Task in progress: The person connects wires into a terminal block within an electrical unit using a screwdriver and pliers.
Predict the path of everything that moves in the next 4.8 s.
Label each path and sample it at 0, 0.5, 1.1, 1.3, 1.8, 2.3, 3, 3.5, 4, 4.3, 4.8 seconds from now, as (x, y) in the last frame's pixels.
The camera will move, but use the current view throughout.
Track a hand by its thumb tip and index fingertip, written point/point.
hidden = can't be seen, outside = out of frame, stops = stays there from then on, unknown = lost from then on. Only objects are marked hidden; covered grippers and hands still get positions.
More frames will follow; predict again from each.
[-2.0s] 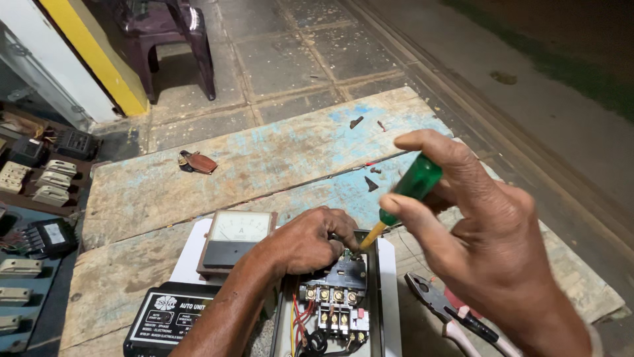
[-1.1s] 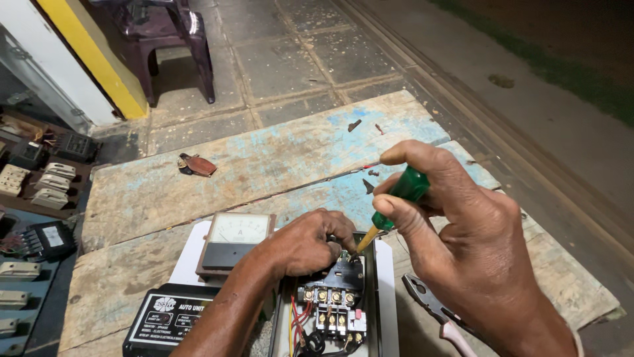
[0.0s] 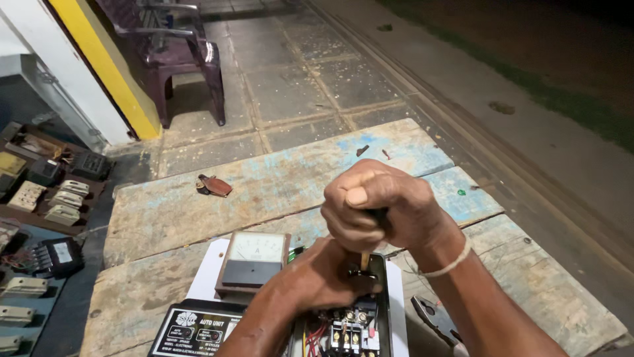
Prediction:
screwdriver with green handle and yellow shaft: (369, 248) (370, 234) (374, 246) (372, 256) (369, 253) (431, 342) outside outside outside outside (556, 325)
left hand: (372, 289)/(366, 276) (369, 269)/(351, 284) (372, 269)/(367, 280) (369, 273)/(367, 280) (367, 275)/(368, 275) (366, 288)/(377, 281) (362, 289)/(376, 286) (364, 288)/(382, 279) (364, 288)/(377, 285) stops
right hand: (360, 193)/(380, 222) (357, 178)/(372, 216) (368, 174)/(388, 212) (370, 186)/(403, 216) (360, 160)/(376, 207) (399, 334)/(391, 289) outside/(389, 304) (400, 355)/(396, 301) outside/(388, 320) outside/(387, 315) (503, 292)/(480, 279)

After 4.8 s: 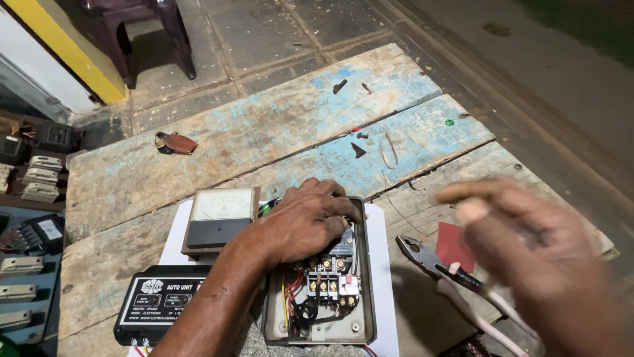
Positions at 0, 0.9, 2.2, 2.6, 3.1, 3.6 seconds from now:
screwdriver with green handle and yellow shaft: (530, 238) (487, 218) (483, 348) (386, 334) (491, 343) (501, 316)
left hand: (337, 227)/(352, 223) (368, 303)/(357, 223) (339, 242)/(356, 229) stops
right hand: (475, 211)/(452, 202) (606, 129)/(540, 157) (366, 330)/(372, 252) (379, 342)/(371, 262) (381, 332)/(372, 253) (360, 319)/(367, 253)

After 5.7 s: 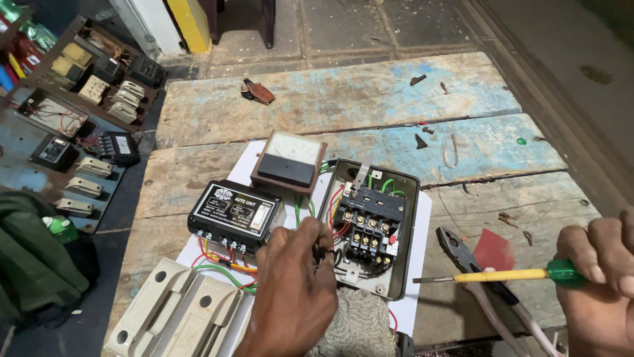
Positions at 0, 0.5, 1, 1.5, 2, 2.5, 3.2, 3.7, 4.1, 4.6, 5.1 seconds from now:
screwdriver with green handle and yellow shaft: hidden hidden hidden hidden (386, 266) (392, 262) (461, 271) (549, 317) (507, 295) (503, 302) (505, 303)
coiled black wire: (325, 254) (330, 265) (330, 260) (341, 252) (345, 251) (348, 252) (342, 264) (368, 266) (343, 253) (341, 257) (339, 261)
left hand: (326, 266)/(328, 242) (326, 280)/(329, 231) (320, 282)/(331, 227) (329, 259)/(332, 240) (330, 256)/(328, 257) (331, 268)/(336, 261) (361, 270)/(342, 239) (359, 249)/(353, 227) (357, 249)/(353, 242) (344, 257)/(362, 218) (339, 259)/(338, 257)

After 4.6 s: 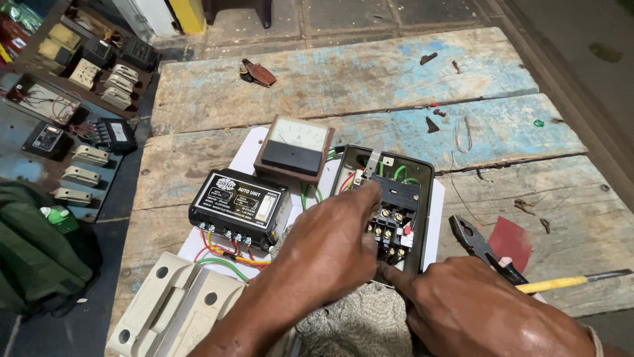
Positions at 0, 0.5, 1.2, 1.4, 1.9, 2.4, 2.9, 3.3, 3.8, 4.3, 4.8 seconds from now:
screwdriver with green handle and yellow shaft: (523, 289) (524, 290) (512, 251) (493, 242) (449, 228) (414, 216) (421, 205) (423, 206) (425, 202) (429, 207) (419, 207)
coiled black wire: (351, 244) (348, 247) (351, 243) (348, 242) (336, 235) (358, 228) (364, 226) (363, 232) (371, 233) stops
left hand: (355, 244)/(372, 203) (349, 246)/(348, 244) (339, 247)/(331, 255) (335, 249)/(340, 252) (342, 259)/(339, 258) (345, 245)/(342, 232) (346, 247)/(337, 250) (347, 256)/(349, 244) (349, 250)/(356, 237) (347, 245)/(359, 237) (347, 247)/(358, 244)
right hand: (433, 309)/(399, 276) (436, 305)/(387, 267) (376, 260)/(376, 236) (359, 251)/(363, 227) (345, 225)/(348, 237) (364, 229)/(361, 219) (376, 225)/(385, 227) (380, 229)/(385, 234) (377, 224)/(381, 223) (383, 231)/(379, 228) (378, 225)/(375, 220)

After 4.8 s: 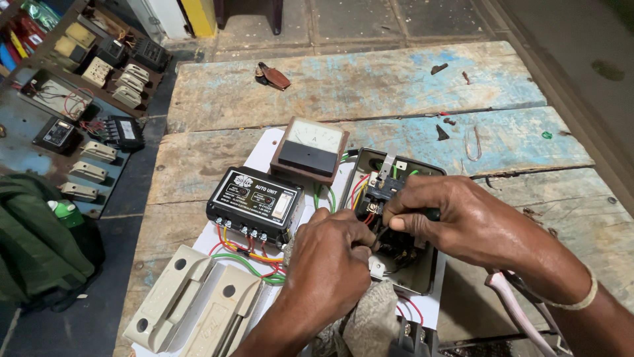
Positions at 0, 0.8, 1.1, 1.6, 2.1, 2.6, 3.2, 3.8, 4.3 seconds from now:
screwdriver with green handle and yellow shaft: (431, 213) (440, 220) (444, 220) (439, 234) (426, 223) hidden hidden (438, 209) (430, 213)
left hand: (358, 251)/(369, 248) (358, 250)/(370, 243) (361, 249)/(371, 242) (362, 248)/(370, 241) (365, 248)/(372, 245) (364, 248)/(371, 245) (365, 249)/(371, 244) (377, 254)/(380, 249) (383, 252)/(382, 246)
right hand: (391, 229)/(386, 225) (402, 237)/(390, 232) (406, 236)/(395, 234) (407, 248)/(386, 239) (403, 245)/(391, 244) (393, 241)/(384, 245) (401, 240)/(394, 238) (400, 235)/(386, 224) (397, 238)/(396, 232)

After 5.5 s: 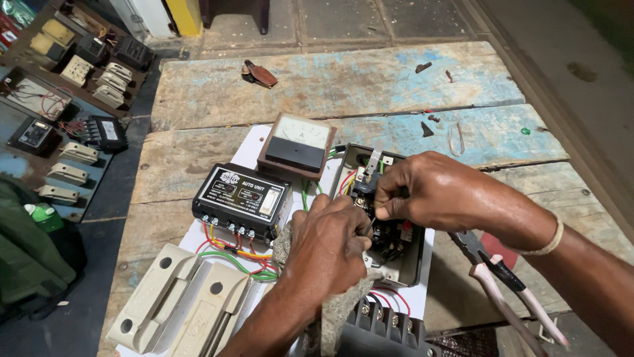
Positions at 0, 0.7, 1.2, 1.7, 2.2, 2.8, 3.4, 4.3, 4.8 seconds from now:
screwdriver with green handle and yellow shaft: hidden hidden hidden hidden (531, 255) (534, 279) (531, 277) (541, 274) (558, 276)
coiled black wire: (375, 230) (374, 233) (377, 237) (374, 230) (364, 233) (360, 235) (364, 238) (352, 234) (355, 231)
left hand: (354, 247)/(363, 235) (357, 250)/(363, 241) (346, 265)/(346, 242) (368, 245)/(363, 229) (364, 240)/(364, 226) (357, 248)/(367, 230) (353, 249)/(360, 236) (348, 248)/(349, 236) (353, 235)/(356, 231)
right hand: (376, 215)/(382, 214) (383, 225)/(376, 218) (388, 224)/(390, 218) (381, 226)/(377, 217) (445, 303)/(413, 276) (439, 301)/(411, 291) (441, 303)/(386, 269) (433, 308)/(377, 263) (423, 303)/(390, 264)

